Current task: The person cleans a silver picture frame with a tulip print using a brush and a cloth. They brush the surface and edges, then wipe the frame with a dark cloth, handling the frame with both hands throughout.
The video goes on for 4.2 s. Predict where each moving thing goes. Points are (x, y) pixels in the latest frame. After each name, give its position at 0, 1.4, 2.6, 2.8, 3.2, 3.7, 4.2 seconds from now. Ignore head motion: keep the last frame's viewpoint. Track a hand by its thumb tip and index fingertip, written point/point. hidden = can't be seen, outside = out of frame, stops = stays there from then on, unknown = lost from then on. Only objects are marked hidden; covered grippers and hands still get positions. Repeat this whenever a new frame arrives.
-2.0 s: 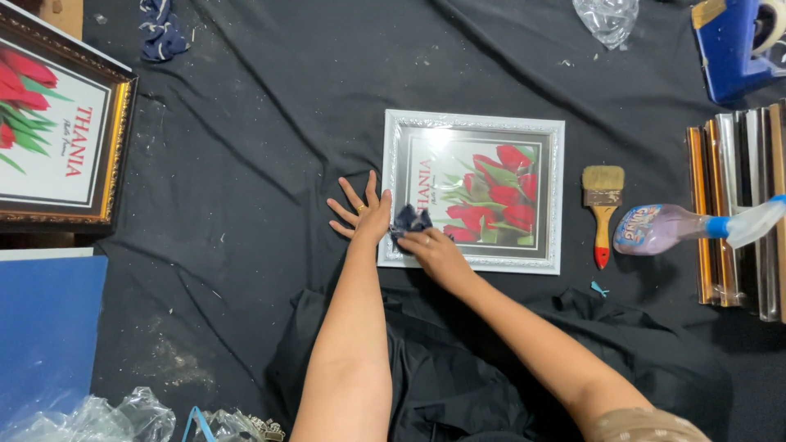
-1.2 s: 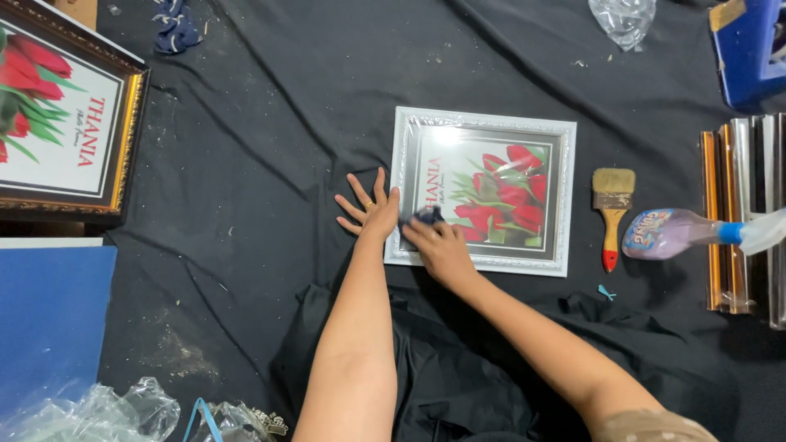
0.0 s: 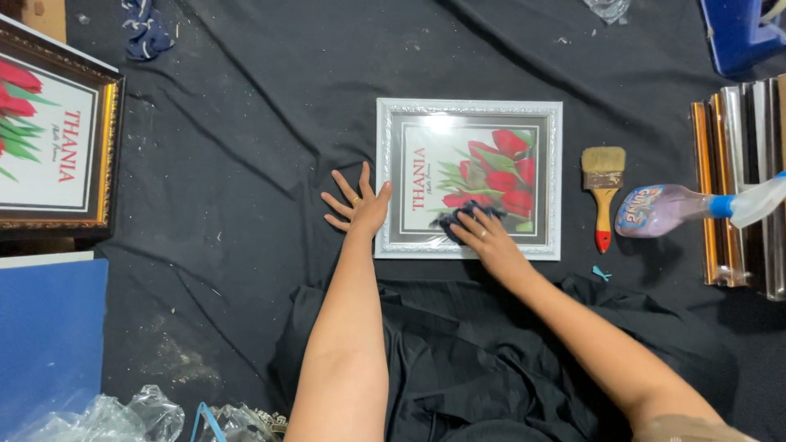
dark navy wiping cloth: (464, 220) (514, 144) (542, 226) (540, 207) (540, 120) (544, 235) (544, 123)
right hand: (475, 240)/(452, 228) (520, 163)/(510, 144) (543, 255)/(538, 238) (543, 225)/(537, 209) (544, 132)/(542, 120) (548, 258)/(541, 244) (545, 134)/(544, 123)

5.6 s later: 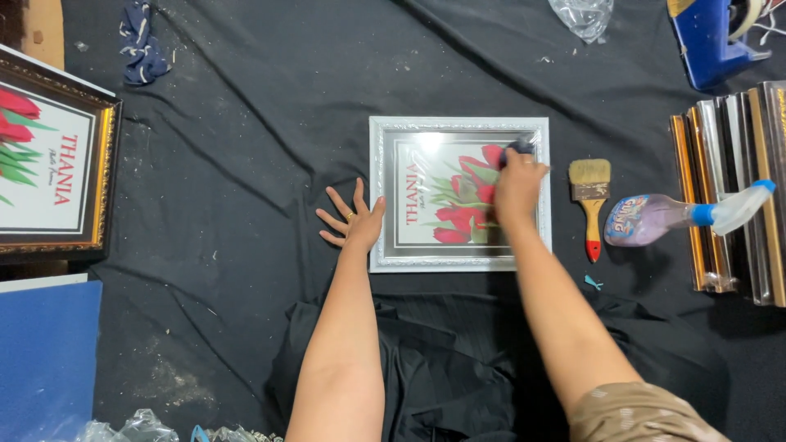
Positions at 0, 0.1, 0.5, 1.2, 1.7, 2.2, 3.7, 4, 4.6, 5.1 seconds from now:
dark navy wiping cloth: (517, 151) (480, 152) (412, 165) (411, 182) (530, 201) (411, 215) (441, 236) (411, 242) (532, 232) (525, 247)
left hand: (381, 196)/(357, 182) (382, 197)/(357, 182) (381, 198)/(358, 182) (380, 196)/(358, 181) (380, 196)/(357, 181) (378, 198)/(357, 183) (355, 207)/(348, 201) (378, 249)/(366, 239) (379, 254)/(363, 249) (382, 254)/(373, 250)
right hand: (511, 167)/(507, 153) (473, 171)/(467, 155) (413, 191)/(401, 177) (399, 200)/(391, 188) (531, 219)/(525, 203) (400, 238)/(387, 225) (432, 258)/(420, 249) (413, 264)/(399, 261) (532, 249)/(518, 236) (519, 262)/(507, 246)

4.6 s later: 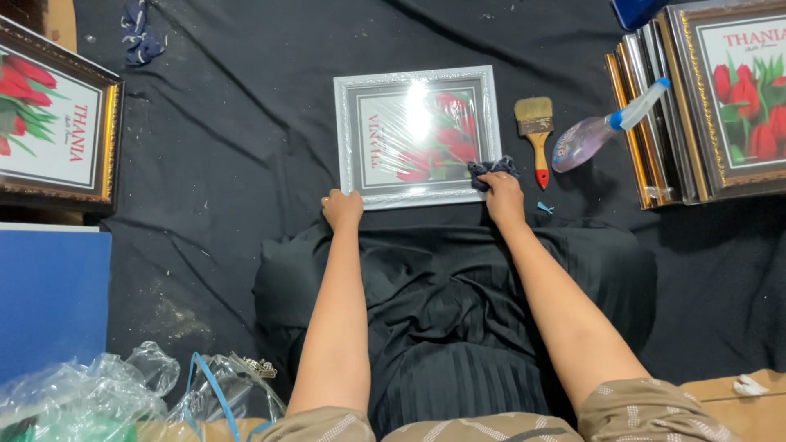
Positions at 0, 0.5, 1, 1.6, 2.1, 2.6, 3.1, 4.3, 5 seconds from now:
dark navy wiping cloth: (491, 172) (480, 178) (437, 177) (369, 180) (376, 193) (355, 87) (421, 77) (396, 113) (369, 158)
left hand: (352, 196)/(340, 196) (336, 165)/(338, 178) (331, 170)/(335, 177) (304, 160)/(344, 147) (312, 154)/(343, 139) (357, 158)/(337, 143) (359, 152)/(336, 135) (356, 158)/(335, 140) (336, 153)/(336, 145)
right hand: (493, 187)/(480, 177) (477, 192)/(465, 179) (444, 201)/(427, 189) (371, 197)/(356, 178) (380, 217)/(362, 200) (360, 106)/(348, 83) (427, 101)/(415, 79) (403, 141)/(388, 120) (371, 181)/(358, 161)

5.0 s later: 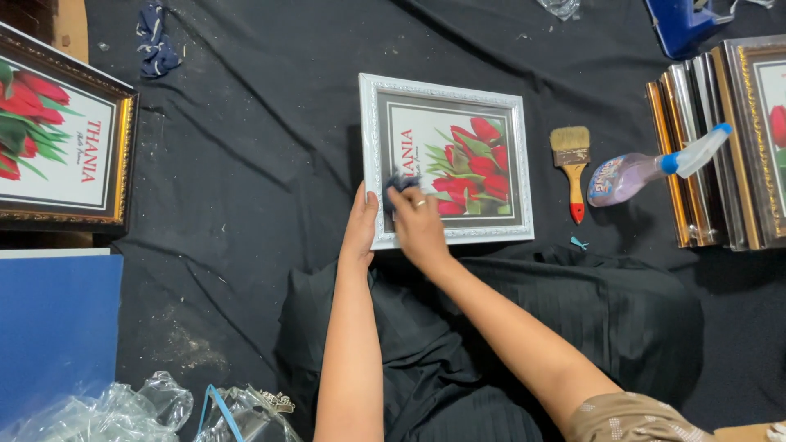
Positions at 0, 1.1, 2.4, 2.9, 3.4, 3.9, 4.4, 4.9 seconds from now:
dark navy wiping cloth: (400, 189) (454, 213) (389, 88) (426, 208) (417, 96) (447, 189) (466, 149) (481, 129)
left hand: (370, 188)/(366, 176) (363, 191)/(372, 177) (372, 186)/(368, 170) (374, 179)/(369, 164) (375, 179)/(369, 164) (379, 177)/(370, 163) stops
right hand: (401, 213)/(390, 192) (463, 236)/(450, 224) (396, 107)/(383, 92) (434, 229)/(417, 227) (429, 110)/(417, 105) (460, 196)/(446, 195) (478, 157)/(461, 152) (493, 132)/(478, 128)

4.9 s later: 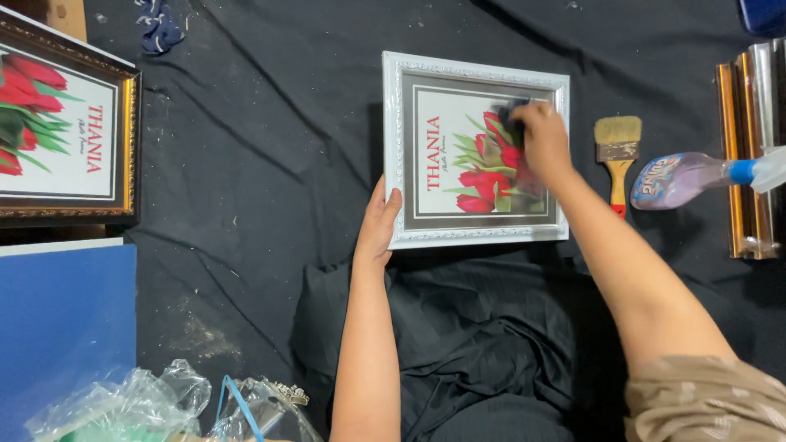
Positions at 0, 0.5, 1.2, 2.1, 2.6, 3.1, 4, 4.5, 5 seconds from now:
silver picture frame with tulip print: (478, 151) (480, 149) (480, 150) (476, 160) (480, 162) (480, 174) (483, 180) stops
dark navy wiping cloth: (515, 119) (530, 182) (543, 94) (458, 229) (460, 230) (430, 242) (429, 242) (414, 243) (419, 238)
left hand: (402, 183)/(392, 161) (397, 185)/(395, 165) (395, 187)/(395, 165) (387, 198)/(390, 182) (386, 205)/(391, 198) (370, 213)/(392, 214) (356, 222)/(393, 220) stops
right hand: (529, 123)/(512, 118) (543, 200)/(521, 189) (560, 116)/(538, 99) (461, 253)/(444, 236) (451, 258)/(443, 246) (422, 268)/(411, 259) (424, 264)/(411, 257) (405, 265)/(393, 258) (408, 260)/(394, 252)

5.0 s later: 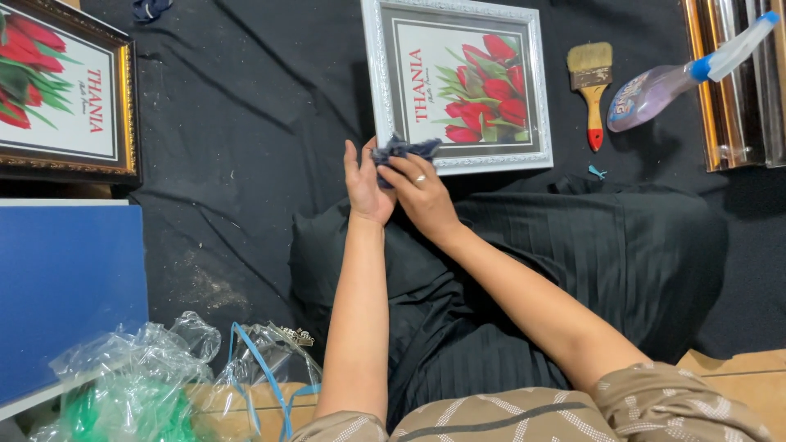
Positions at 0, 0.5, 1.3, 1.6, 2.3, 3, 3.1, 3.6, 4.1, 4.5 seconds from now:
dark navy wiping cloth: (404, 153) (484, 151) (537, 151) (540, 151) (546, 150) (501, 158) (481, 160) (400, 148) (395, 153) (401, 153)
left hand: (347, 138)/(379, 141) (352, 138)/(376, 139) (369, 137)/(380, 134) (367, 134)/(379, 130) (369, 136)/(375, 133) (367, 137)/(373, 138) (368, 137)/(372, 138) (355, 132)/(373, 131) (350, 140)/(377, 139) (354, 133)/(380, 137)
right hand: (396, 178)/(381, 169) (479, 172)/(469, 170) (534, 169)/(533, 165) (543, 166)/(539, 166) (547, 161)/(542, 153) (499, 168)/(495, 156) (479, 172)/(475, 159) (400, 174)/(387, 162) (393, 181)/(380, 172) (399, 179)/(386, 173)

